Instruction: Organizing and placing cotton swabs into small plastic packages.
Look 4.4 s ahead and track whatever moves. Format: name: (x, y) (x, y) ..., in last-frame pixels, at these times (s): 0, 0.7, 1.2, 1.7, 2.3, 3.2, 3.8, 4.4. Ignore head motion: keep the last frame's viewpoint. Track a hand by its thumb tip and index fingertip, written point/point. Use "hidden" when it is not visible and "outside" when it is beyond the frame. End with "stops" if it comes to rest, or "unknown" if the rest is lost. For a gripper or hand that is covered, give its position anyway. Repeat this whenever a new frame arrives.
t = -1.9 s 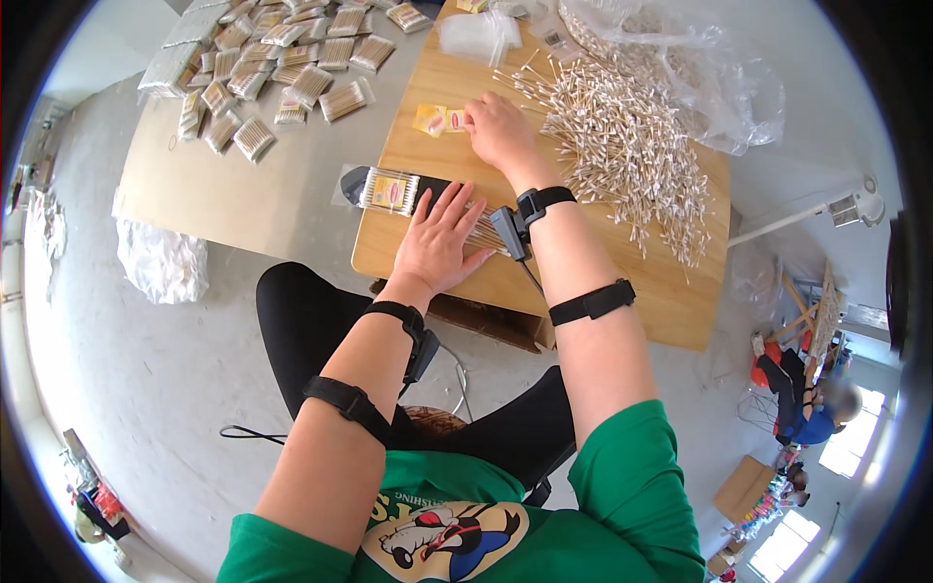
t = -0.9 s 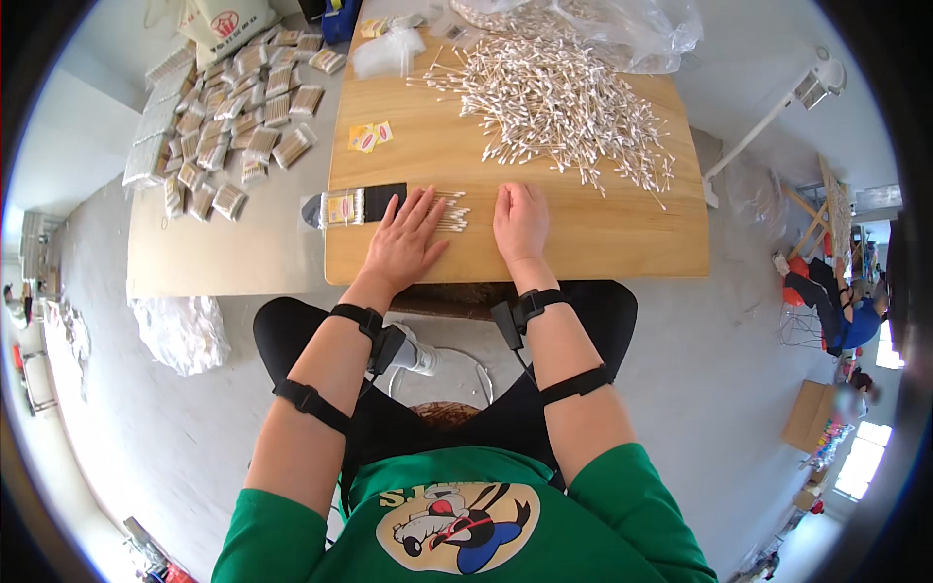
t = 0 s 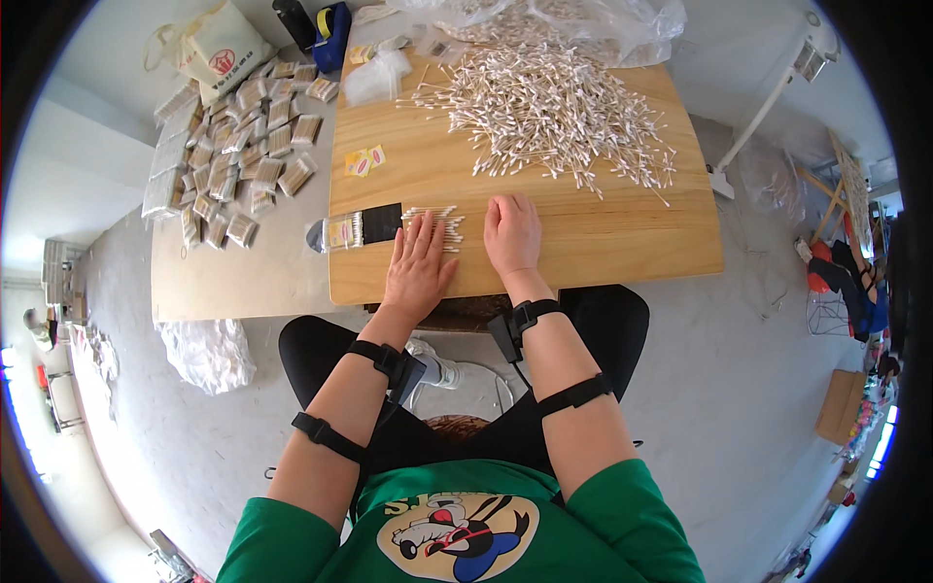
left hand: (453, 263)/(440, 222) (440, 270)/(433, 233) (443, 278)/(437, 240) (441, 258)/(402, 202) (449, 243)/(424, 197) (445, 236)/(425, 197) (400, 205)/(399, 184) (415, 212)/(399, 188)
right hand: (494, 203)/(495, 203) (492, 207)/(494, 207) (451, 232)/(456, 231) (465, 214)/(469, 214) (477, 194)/(479, 193) (473, 193)/(475, 192) (472, 193)/(462, 186) (467, 189)/(451, 186)

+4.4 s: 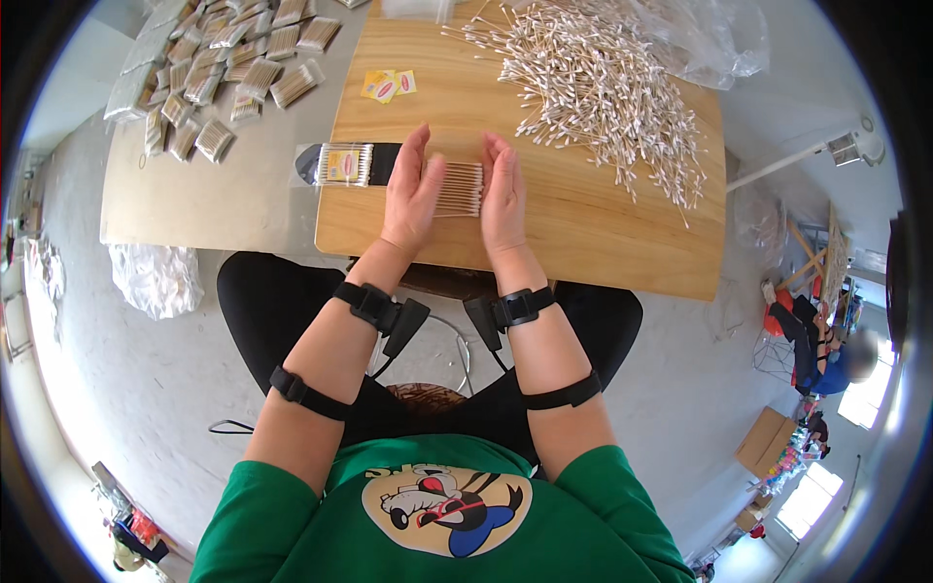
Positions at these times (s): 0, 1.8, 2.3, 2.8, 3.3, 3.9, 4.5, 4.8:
single cotton swab: hidden hidden hidden hidden hidden hidden (468, 157) (505, 129)
right hand: (508, 150)/(483, 139) (493, 196)/(493, 209) (496, 192)/(493, 203) (493, 185)/(489, 195) (493, 180)/(489, 185) (496, 170)/(492, 177) (485, 154)/(486, 151) (518, 148)/(521, 141)

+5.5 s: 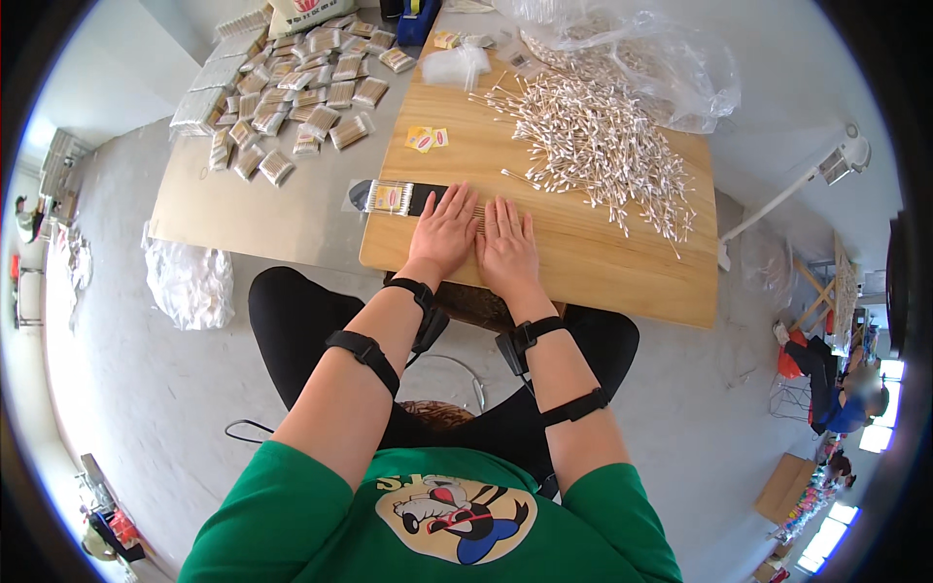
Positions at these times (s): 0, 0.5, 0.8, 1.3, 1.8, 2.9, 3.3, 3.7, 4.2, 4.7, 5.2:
bunch of cotton swabs: (480, 217) (476, 220) (460, 216) (434, 208) (427, 211) (419, 202) (399, 196) (389, 195) hidden hidden hidden
left hand: (474, 223)/(472, 193) (397, 190)/(391, 162) (391, 198)/(385, 172) (390, 198)/(387, 171) (392, 200)/(389, 173) (334, 173)/(374, 157) (332, 174)/(376, 158) (328, 173)/(369, 157) (367, 176)/(377, 159) (357, 177)/(376, 161) (395, 202)/(389, 163)

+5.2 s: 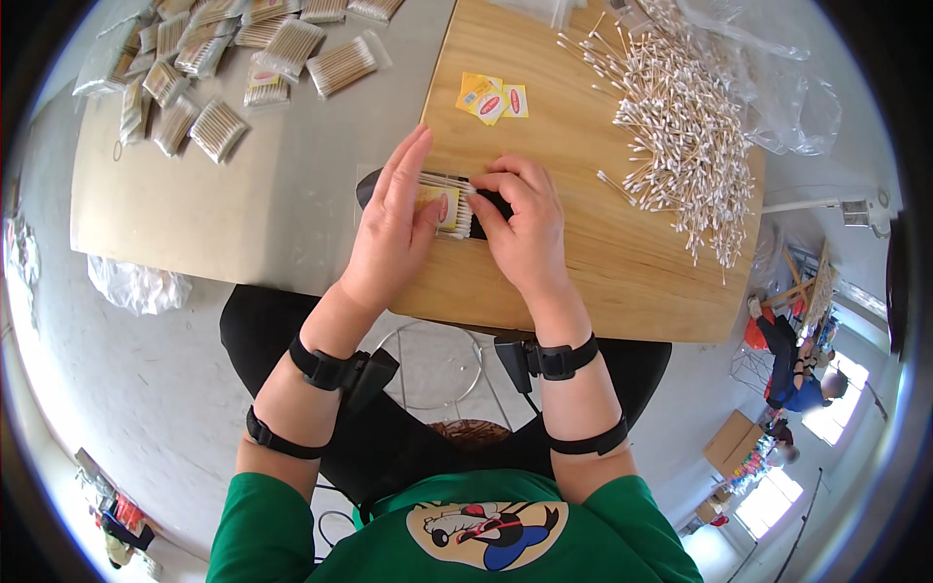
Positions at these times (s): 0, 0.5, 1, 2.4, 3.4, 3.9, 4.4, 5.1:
clear swab package with yellow label: (440, 206) (463, 208) (443, 200) (426, 197) stops
single cotton swab: (617, 187) (617, 187) (617, 187) (574, 240) (578, 241) hidden hidden hidden
single cotton swab: hidden hidden hidden (621, 222) (557, 235) hidden hidden hidden
single cotton swab: hidden hidden hidden hidden hidden (631, 216) (556, 222) hidden
left hand: (431, 198)/(429, 135) (456, 216)/(464, 162) (453, 221)/(451, 163) (544, 226)/(546, 187) (548, 232)/(555, 199) (553, 229)/(546, 183) (544, 220)/(542, 177) (553, 243)/(543, 211)
right hand: (476, 196)/(483, 186) (479, 185)/(487, 184) (517, 186)/(522, 171) (613, 239)/(619, 241) (635, 204)/(644, 210) (631, 222)/(636, 225) (584, 234)/(591, 231) (639, 224)/(644, 226)

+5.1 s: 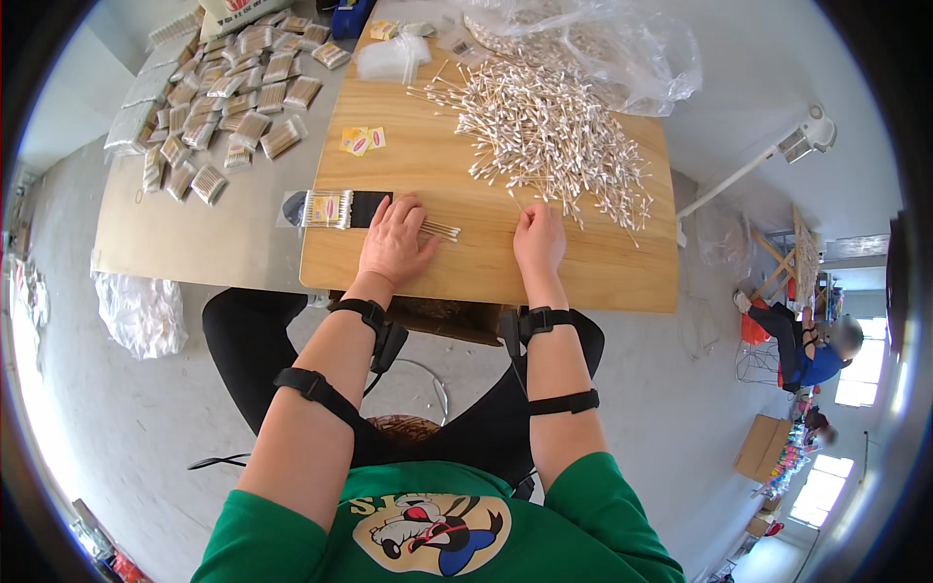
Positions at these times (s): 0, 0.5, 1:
single cotton swab: (520, 208) (438, 248) (440, 245)
right hand: (525, 215)/(530, 216) (456, 251)/(458, 251) (495, 192)/(498, 190)

